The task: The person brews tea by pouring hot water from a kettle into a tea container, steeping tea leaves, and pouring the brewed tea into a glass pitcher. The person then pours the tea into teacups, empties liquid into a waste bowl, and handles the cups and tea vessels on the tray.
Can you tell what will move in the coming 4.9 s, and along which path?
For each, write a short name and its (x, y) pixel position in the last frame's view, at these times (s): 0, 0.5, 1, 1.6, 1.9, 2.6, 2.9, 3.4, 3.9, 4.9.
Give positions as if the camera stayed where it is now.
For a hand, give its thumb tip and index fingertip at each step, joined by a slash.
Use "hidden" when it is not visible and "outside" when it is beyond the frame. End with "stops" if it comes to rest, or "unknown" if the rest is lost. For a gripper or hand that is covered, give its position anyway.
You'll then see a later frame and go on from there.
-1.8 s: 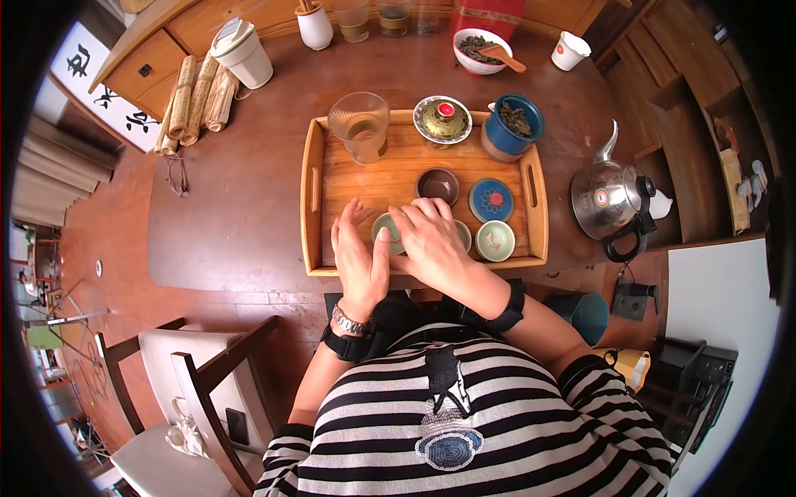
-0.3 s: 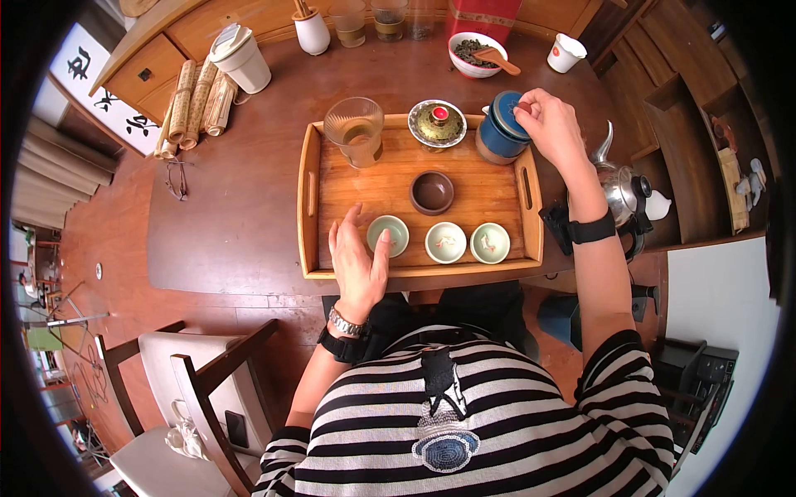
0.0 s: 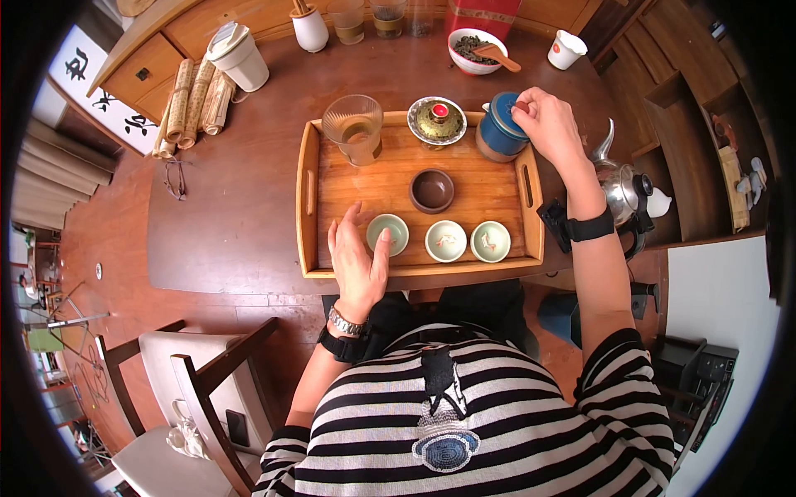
right hand: (516, 110)/(522, 106) (513, 114)/(522, 105) (531, 175)/(540, 155) (527, 202)/(530, 185) (531, 203)/(528, 189) (530, 202)/(528, 192) unknown

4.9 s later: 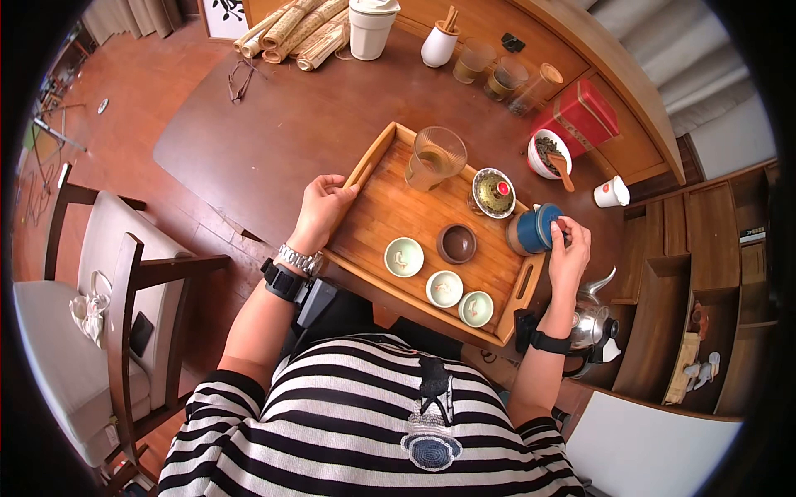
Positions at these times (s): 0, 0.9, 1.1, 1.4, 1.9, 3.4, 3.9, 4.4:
blue teapot lid with red knob: (550, 226) (503, 270) (496, 273) (491, 273) (494, 273) (495, 273) (498, 271) (567, 252)
blue and brown ceramic teapot: (530, 232) (530, 232) (530, 232) (530, 232) (530, 232) (548, 230) (552, 233) (564, 237)
left hand: (355, 186)/(345, 179) (354, 184)/(342, 178) (354, 184)/(342, 178) (354, 185)/(339, 176) (480, 210)/(482, 186) (537, 253)/(557, 193) (537, 256)/(555, 193) (534, 202)/(531, 170)
right hand: (554, 225)/(561, 218) (505, 272)/(513, 265) (498, 276)/(505, 270) (491, 278)/(499, 272) (492, 276)/(503, 272) (493, 279)/(503, 276) (495, 278)/(506, 275) (566, 257)/(574, 256)

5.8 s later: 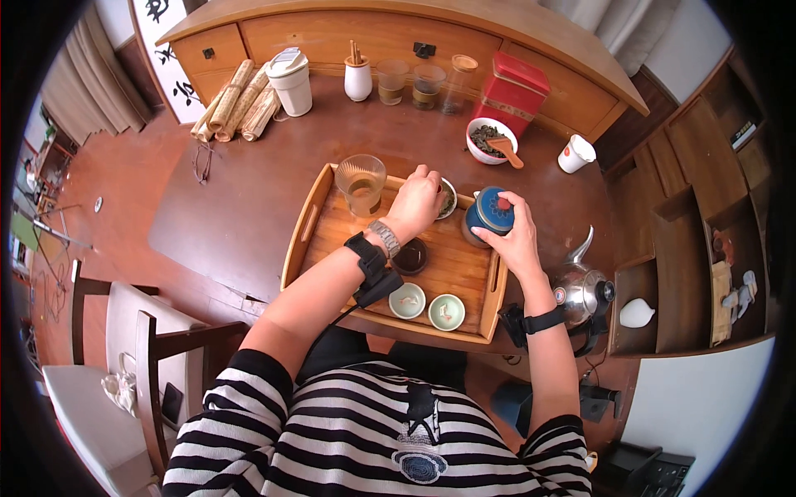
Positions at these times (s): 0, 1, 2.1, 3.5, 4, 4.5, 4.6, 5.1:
blue teapot lid with red knob: (496, 207) (487, 199) (443, 177) (427, 173) stops
blue and brown ceramic teapot: (486, 220) (475, 217) (452, 203) (442, 195) stops
olive patterned gaiwan lid with red knob: (439, 198) (472, 269) (479, 263) (462, 254) (472, 254) stops
left hand: (443, 193)/(435, 184) (478, 252)/(459, 218) (474, 241)/(482, 236) (461, 227)/(469, 236) (466, 231)/(479, 232) stops
right hand: (477, 231)/(501, 195) (470, 220)/(488, 178) (436, 197)/(440, 164) (429, 192)/(422, 166) stops

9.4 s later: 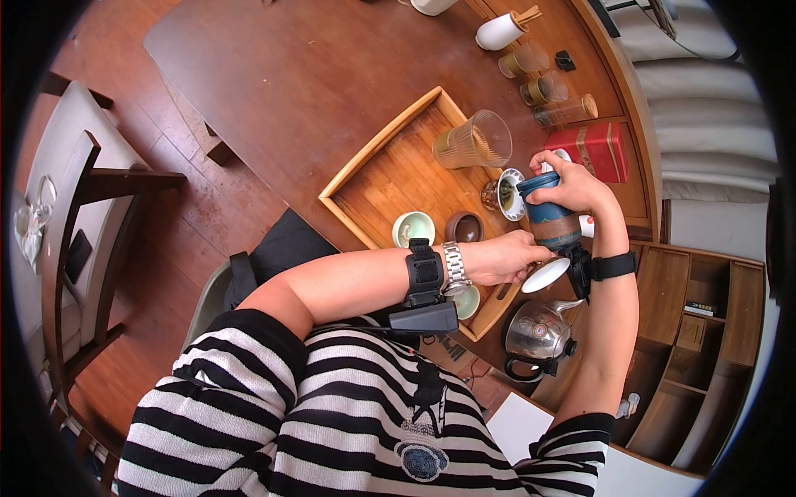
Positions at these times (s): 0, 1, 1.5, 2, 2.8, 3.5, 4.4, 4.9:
blue teapot lid with red knob: (539, 181) (543, 187) (543, 188) (542, 191) (545, 193) (546, 188) (556, 201) (560, 232)
blue and brown ceramic teapot: (551, 214) (556, 221) (556, 222) (556, 226) (557, 228) (560, 223) (547, 227) (543, 238)
olive patterned gaiwan lid with red knob: (545, 275) (548, 281) (547, 284) (545, 288) (547, 290) (550, 285) (530, 279) (513, 275)
left hand: (551, 256)/(554, 261) (553, 263)/(558, 268) (554, 265)/(557, 271) (555, 268)/(556, 275) (555, 272)/(557, 278) (562, 263)/(553, 273) (540, 262)/(541, 251) (528, 265)/(514, 236)
right hand: (534, 201)/(535, 170) (537, 206)/(540, 175) (537, 209)/(540, 177) (538, 212)/(540, 180) (539, 214)/(541, 182) (540, 210)/(541, 176) (542, 218)/(559, 183) (540, 240)/(572, 221)

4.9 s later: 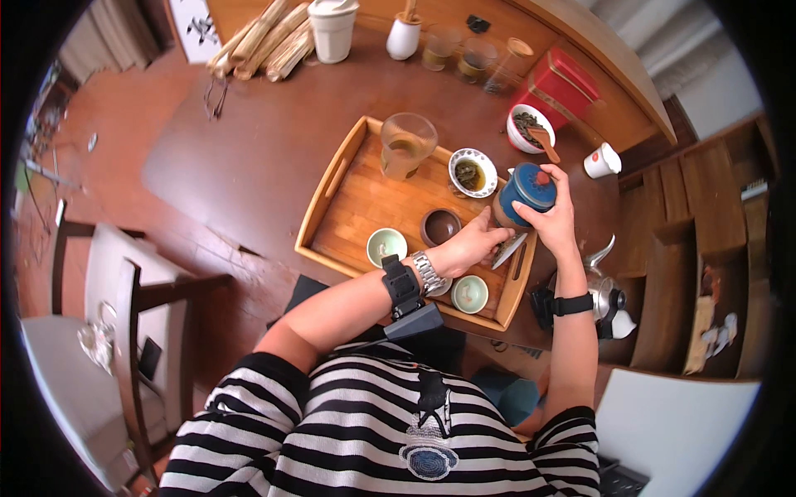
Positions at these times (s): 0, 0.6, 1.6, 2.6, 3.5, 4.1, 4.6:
blue teapot lid with red knob: (535, 185) (538, 194) (541, 200) stops
olive patterned gaiwan lid with red knob: (509, 250) (489, 211) (473, 165) (485, 158) (492, 183) (488, 178) (476, 174)
left hand: (513, 233)/(499, 212) (498, 192)/(480, 160) (478, 151)/(462, 121) (491, 144)/(483, 115) (491, 177)/(492, 129) (389, 191)/(377, 154) (340, 211)/(321, 183)
right hand: (517, 203)/(542, 167) (520, 213)/(548, 183) (532, 282)/(549, 277) (530, 282)/(544, 278) (529, 284)/(542, 277) (475, 215)/(504, 188) (470, 174)/(493, 162)

